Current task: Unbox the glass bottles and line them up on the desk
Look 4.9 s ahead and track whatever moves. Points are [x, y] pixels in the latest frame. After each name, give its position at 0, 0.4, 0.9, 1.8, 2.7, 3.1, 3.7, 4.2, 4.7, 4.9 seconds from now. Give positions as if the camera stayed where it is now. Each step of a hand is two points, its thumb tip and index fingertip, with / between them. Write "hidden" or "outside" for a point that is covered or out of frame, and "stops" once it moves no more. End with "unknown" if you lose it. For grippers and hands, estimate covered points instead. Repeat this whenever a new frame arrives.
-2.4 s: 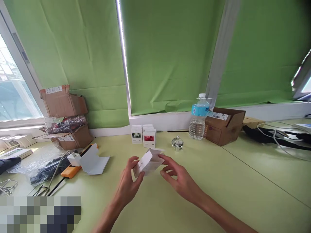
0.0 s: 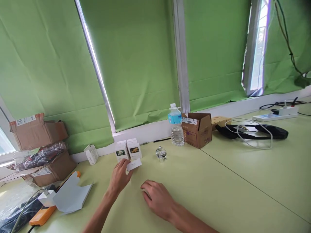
white carton with red picture: [132, 166] [136, 201] [132, 208] [139, 211] [137, 206] [137, 208] [136, 208] [137, 211] [138, 215] [139, 216]
white folded cardboard insert: hidden hidden hidden hidden [142, 199] [140, 200] [138, 201] [142, 204] [143, 209] [145, 210]
left hand: [133, 169]/[133, 164] [141, 198]/[136, 187] [139, 220]/[136, 191] [149, 229]/[141, 198] [143, 217]/[137, 197] [143, 220]/[139, 203] [143, 221]/[138, 205] [143, 228]/[140, 202] outside/[143, 206] outside/[142, 205]
right hand: [145, 192]/[141, 191] [142, 185]/[138, 191] [136, 197]/[141, 210] [142, 209]/[139, 212] [143, 196]/[140, 196] [140, 200]/[138, 204] [141, 204]/[142, 208] [146, 215]/[146, 216] [148, 224]/[145, 226] [146, 223]/[146, 227]

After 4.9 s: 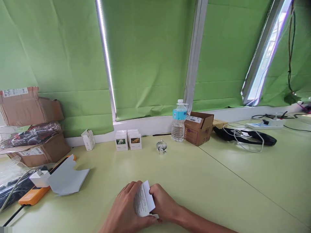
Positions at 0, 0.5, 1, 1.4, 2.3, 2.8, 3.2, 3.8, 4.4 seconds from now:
white carton with red picture: [142, 201] [143, 203] [141, 202] [140, 200] [140, 200] [133, 195] [130, 195] [124, 193] [104, 198]
round glass perfume bottle: hidden hidden hidden hidden hidden hidden hidden [149, 179] [148, 188]
gold bottle cap: hidden hidden hidden hidden hidden [155, 183] [154, 182] [159, 173] [160, 175]
white folded cardboard insert: [149, 196] [149, 198] [147, 197] [147, 195] [146, 195] [144, 186] [141, 189] [139, 183] [126, 176]
left hand: [153, 222]/[146, 192] [154, 226]/[148, 194] [155, 225]/[147, 191] [152, 221]/[146, 188] [150, 217]/[145, 186] [145, 212]/[139, 180] [143, 206]/[139, 181] [137, 203]/[132, 178] [152, 203]/[143, 177]
right hand: [149, 208]/[149, 212] [147, 211]/[151, 211] [148, 207]/[149, 209] [144, 204]/[142, 203] [142, 207]/[144, 208] [149, 194]/[145, 193] [151, 190]/[152, 190] [153, 179]/[153, 180] [157, 181]/[157, 184]

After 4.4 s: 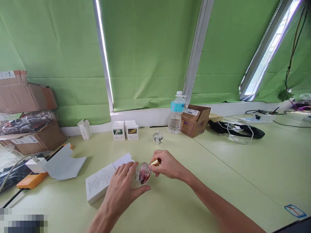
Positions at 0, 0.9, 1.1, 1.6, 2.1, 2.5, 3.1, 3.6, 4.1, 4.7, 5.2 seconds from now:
gold bottle cap: [155, 162] [152, 159] [155, 158] [156, 172] stops
small gold sprayer collar: hidden [145, 168] [141, 166] [141, 165] [141, 165] [143, 164] [142, 165] [142, 165] [143, 164] [150, 151] [159, 166]
left hand: [147, 186]/[139, 164] [145, 178]/[145, 172] [142, 175]/[141, 168] [140, 175]/[141, 168] [143, 175]/[144, 170] [143, 175]/[144, 170] [144, 175]/[144, 169] [144, 176]/[146, 169] [145, 176]/[146, 167] [145, 176]/[145, 169] [145, 175]/[144, 169]
right hand: [152, 168]/[152, 170] [147, 161]/[147, 155] [153, 161]/[152, 157] [153, 169]/[150, 161] [141, 166]/[140, 167] [142, 167]/[140, 161] [142, 165]/[141, 168] [144, 166]/[140, 169] [145, 166]/[142, 170] [154, 153]/[149, 152] [161, 169]/[161, 174]

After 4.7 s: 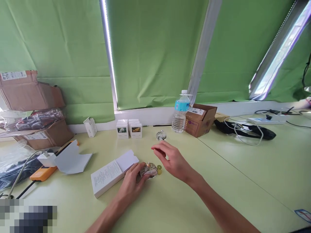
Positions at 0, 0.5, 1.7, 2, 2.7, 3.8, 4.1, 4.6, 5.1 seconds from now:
round glass perfume bottle: [149, 171] [147, 169] [145, 167] [147, 164] [165, 143] stops
gold bottle cap: [159, 170] [159, 170] [159, 170] [159, 170] [159, 170] [156, 158] [165, 149] [162, 148] [162, 147]
small gold sprayer collar: [154, 149] [162, 165] [156, 173] [156, 173] [156, 173] [156, 173] [156, 173] [156, 173] [160, 159]
left hand: [149, 174]/[149, 167] [149, 173]/[147, 166] [145, 171]/[145, 162] [144, 171]/[143, 160] [146, 174]/[147, 166] [144, 172]/[145, 165] [144, 173]/[145, 167] [144, 174]/[147, 170] [145, 174]/[147, 172]
right hand: [158, 151]/[153, 151] [165, 167]/[164, 172] [153, 167]/[148, 155] [151, 164]/[148, 159] [168, 142]/[166, 140] [155, 164]/[152, 161] [167, 152]/[165, 150] [163, 153]/[163, 156] [161, 164]/[160, 164]

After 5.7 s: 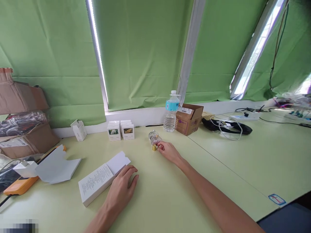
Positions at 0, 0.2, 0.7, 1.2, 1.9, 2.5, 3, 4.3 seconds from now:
white carton with red picture: [96, 183] [96, 183] [102, 178] [110, 179] [113, 183] [113, 183] [113, 183] [113, 179]
white folded cardboard insert: [118, 162] [118, 162] [124, 163] [134, 161] [139, 150] [95, 144] [58, 159] [61, 164]
left hand: [136, 176]/[139, 173] [134, 173]/[137, 169] [120, 175]/[115, 160] [128, 180]/[122, 160] [128, 171]/[129, 158] [91, 154]/[87, 147] [56, 166]/[47, 159] [115, 192]/[113, 170]
right hand: [159, 149]/[157, 148] [156, 149]/[155, 151] [142, 165]/[139, 162] [147, 152]/[144, 156] [160, 140]/[157, 144] [156, 148]/[145, 146] [153, 152]/[143, 151] [142, 175]/[137, 178]

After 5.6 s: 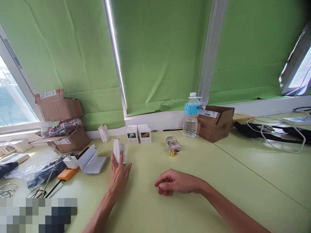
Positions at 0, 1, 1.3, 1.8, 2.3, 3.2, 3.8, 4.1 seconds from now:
white carton with red picture: [120, 151] [110, 133] stops
white carton with green picture: [132, 137] [132, 137] [132, 137] [132, 137] [139, 154] [151, 184] [150, 183] [148, 183]
left hand: [130, 164]/[124, 152] [120, 140]/[115, 139] [121, 140]/[114, 141] [132, 139]/[130, 131] [138, 158]/[139, 154] [157, 200]/[152, 173] [156, 198]/[150, 175] [155, 195]/[149, 173]
right hand: [160, 186]/[156, 189] [162, 186]/[157, 187] [162, 186]/[157, 188] [160, 186]/[157, 189] [156, 176]/[155, 180] [158, 180]/[152, 171] [161, 182]/[154, 172] [160, 178]/[155, 170]

